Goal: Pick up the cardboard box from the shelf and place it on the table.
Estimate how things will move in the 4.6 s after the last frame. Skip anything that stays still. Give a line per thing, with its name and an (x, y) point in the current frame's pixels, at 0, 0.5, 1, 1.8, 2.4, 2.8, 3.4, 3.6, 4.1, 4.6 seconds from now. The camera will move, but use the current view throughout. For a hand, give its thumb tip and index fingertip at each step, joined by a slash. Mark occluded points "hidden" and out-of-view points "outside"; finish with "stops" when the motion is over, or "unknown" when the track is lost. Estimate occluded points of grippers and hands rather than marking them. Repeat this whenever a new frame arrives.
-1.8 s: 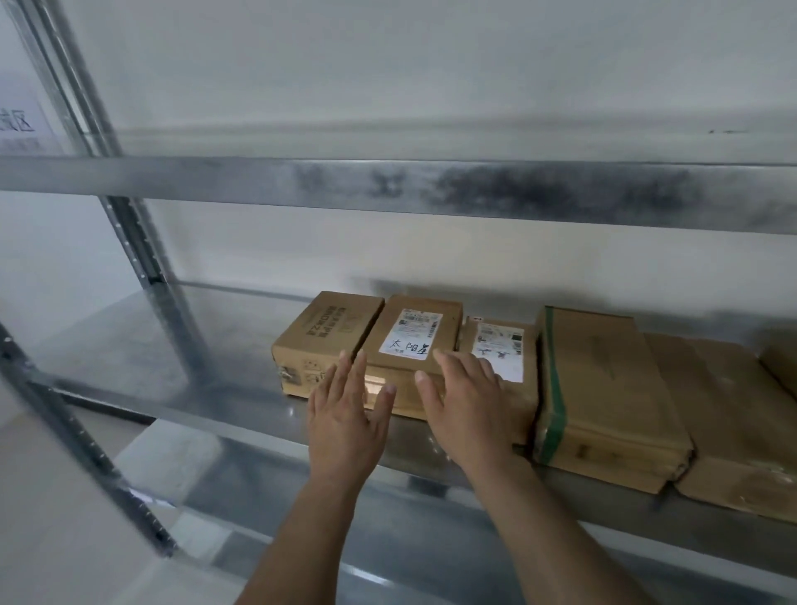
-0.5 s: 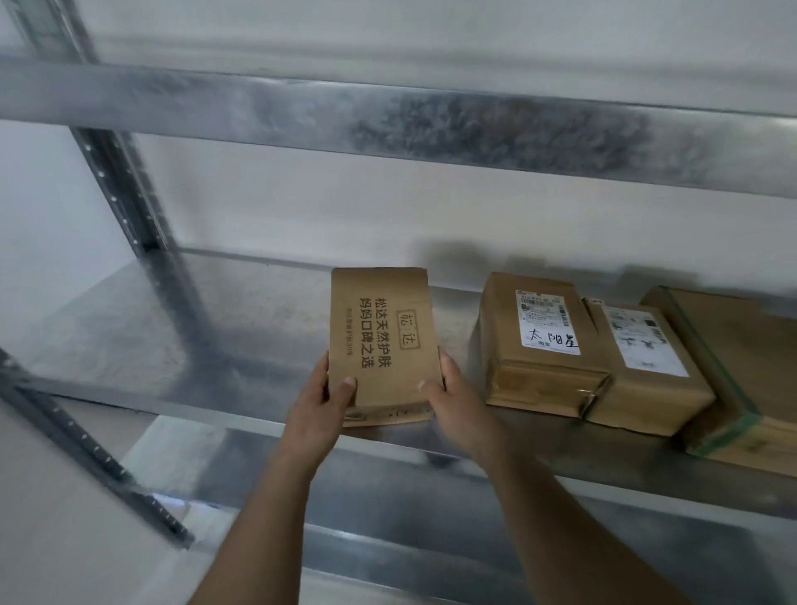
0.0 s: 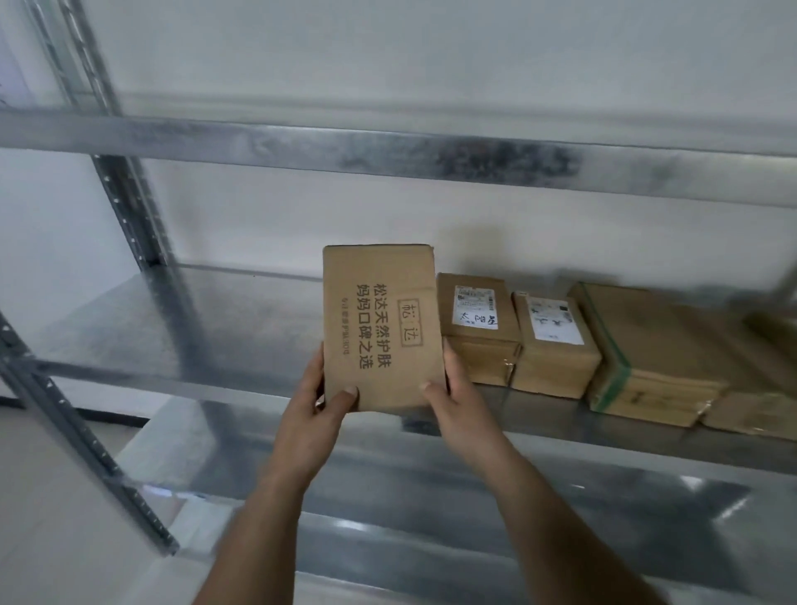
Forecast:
cardboard box with printed Chinese text: (382, 328) (773, 494) outside hidden hidden hidden hidden hidden hidden hidden
left hand: (350, 389)/(333, 336) (665, 558)/(636, 460) outside unknown
right hand: (420, 375)/(436, 328) outside outside unknown

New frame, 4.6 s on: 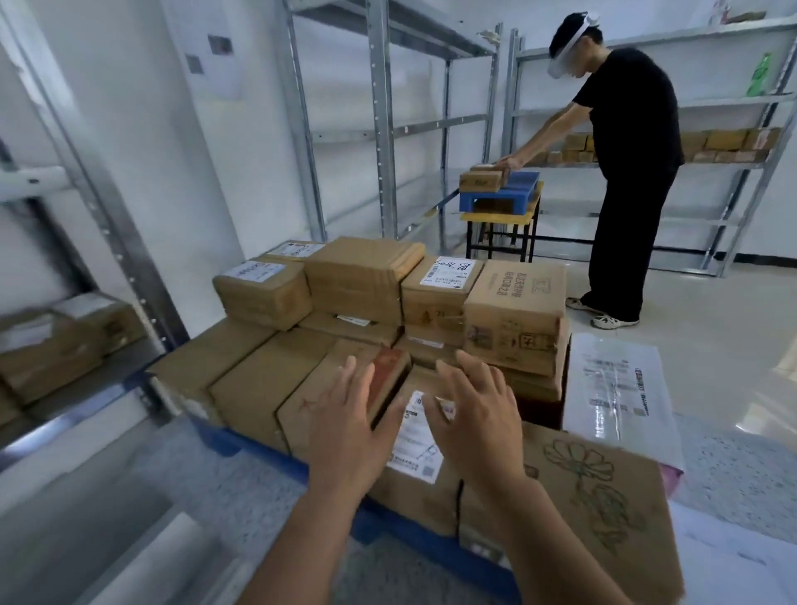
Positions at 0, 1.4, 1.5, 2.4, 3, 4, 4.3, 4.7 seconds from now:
left hand: (400, 391)/(367, 352) outside outside unknown
right hand: (426, 401)/(440, 368) outside outside outside unknown

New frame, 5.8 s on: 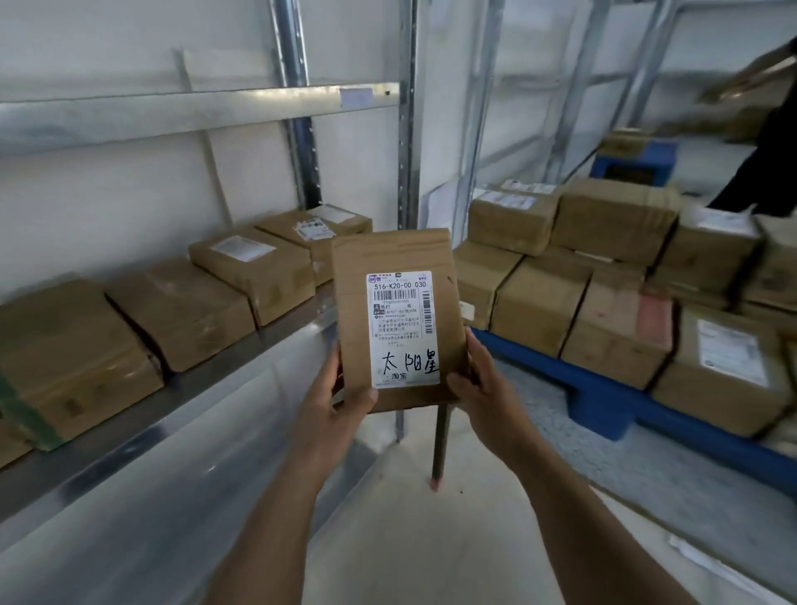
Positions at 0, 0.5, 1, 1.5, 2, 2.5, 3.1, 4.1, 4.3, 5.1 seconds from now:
cardboard box with white label and bold handwriting: (398, 321) (527, 277) (728, 261) outside outside outside outside outside outside hidden
left hand: (374, 385)/(342, 330) (498, 326)/(476, 289) (684, 314)/(661, 276) outside outside outside outside (777, 345)/(745, 307) (704, 348)/(663, 311) (331, 428)/(286, 388)
right hand: (450, 373)/(458, 322) (565, 335)/(574, 307) (751, 330)/(792, 285) outside outside outside outside outside (744, 347)/(738, 328) (361, 427)/(374, 372)

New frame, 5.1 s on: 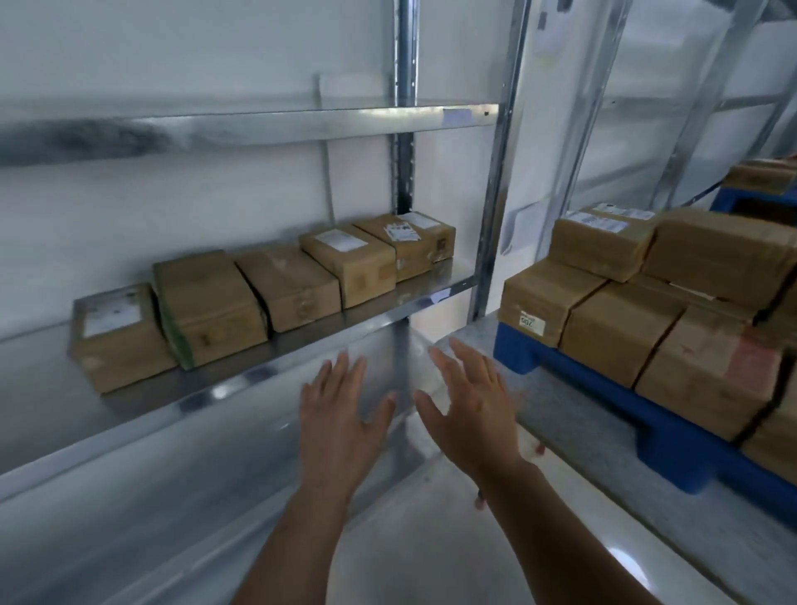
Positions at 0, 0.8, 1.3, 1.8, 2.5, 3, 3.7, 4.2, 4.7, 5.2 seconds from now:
small cardboard box with white label and corner sticker: (121, 336) (121, 336) (121, 336) (115, 331) (70, 358) (55, 340) (286, 295) (454, 288) (539, 255) (555, 253)
left hand: (389, 390)/(358, 351) (211, 371)/(174, 350) (112, 363)/(72, 347) (82, 344)/(70, 333) (13, 379)/outside (18, 399)/outside (266, 344)/(229, 299) (432, 327)/(415, 290) (519, 271)/(515, 250) (535, 263)/(533, 237)
right hand: (414, 391)/(432, 351) (227, 356)/(238, 319) (139, 349)/(156, 319) (119, 336)/(137, 312) (82, 362)/(104, 337) (81, 361)/(90, 317) (307, 325)/(306, 293) (474, 338)/(492, 294) (544, 303)/(575, 267) (562, 285)/(589, 261)

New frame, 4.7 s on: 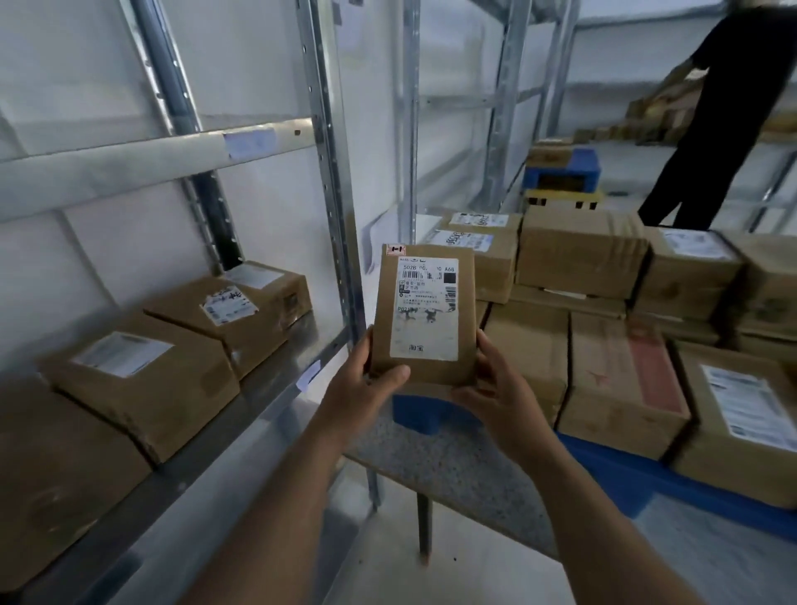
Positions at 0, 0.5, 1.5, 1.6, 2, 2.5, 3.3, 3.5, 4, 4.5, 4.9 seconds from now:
small cardboard box with white label and corner sticker: (425, 318) (435, 293) stops
left hand: (409, 361)/(393, 323) (419, 317)/(406, 281) (403, 340)/(392, 294) (394, 341)/(375, 306) (370, 400)/(344, 367) (220, 540)/(174, 497) outside outside outside outside outside
right hand: (453, 391)/(474, 327) (456, 335)/(475, 296) (451, 348)/(474, 306) (450, 349)/(471, 309) (414, 399)/(416, 356) (277, 519)/(283, 461) outside outside outside outside outside/(41, 592)

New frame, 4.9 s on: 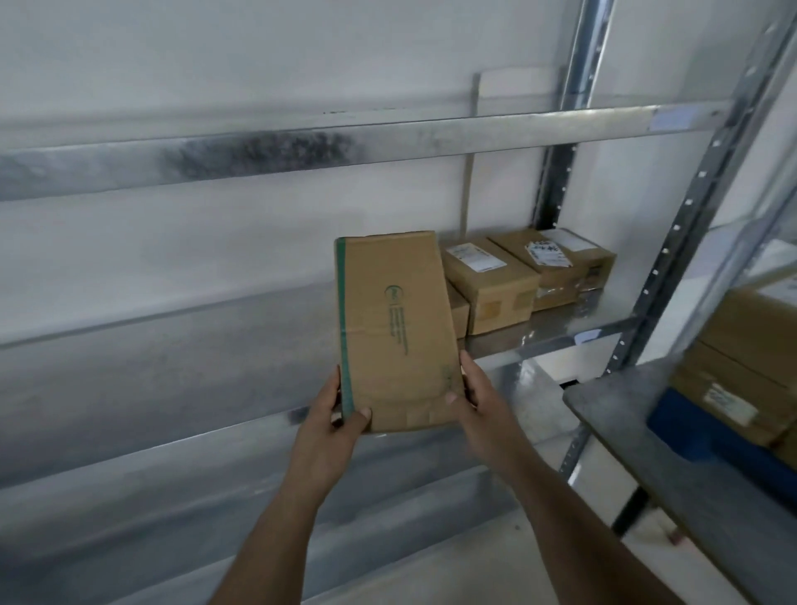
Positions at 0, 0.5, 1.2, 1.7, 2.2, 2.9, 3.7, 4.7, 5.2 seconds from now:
small cardboard box with white label and corner sticker: (762, 324) (762, 324) (762, 324) (762, 324) (762, 324) outside outside hidden hidden
cardboard box with green stripe: (397, 331) (596, 350) outside outside outside outside outside hidden hidden
plain cardboard box with clear tape: (458, 309) (458, 309) (458, 309) (458, 309) (458, 309) (458, 309) (458, 309) (458, 309) (413, 294)
left hand: (363, 409)/(350, 358) (542, 432)/(515, 364) outside outside outside outside outside/(743, 271) (429, 288)/(409, 269) (404, 307)/(381, 301)
right hand: (445, 391)/(457, 346) (668, 453)/(659, 394) outside outside outside outside outside (459, 286)/(463, 276) (449, 295)/(452, 293)

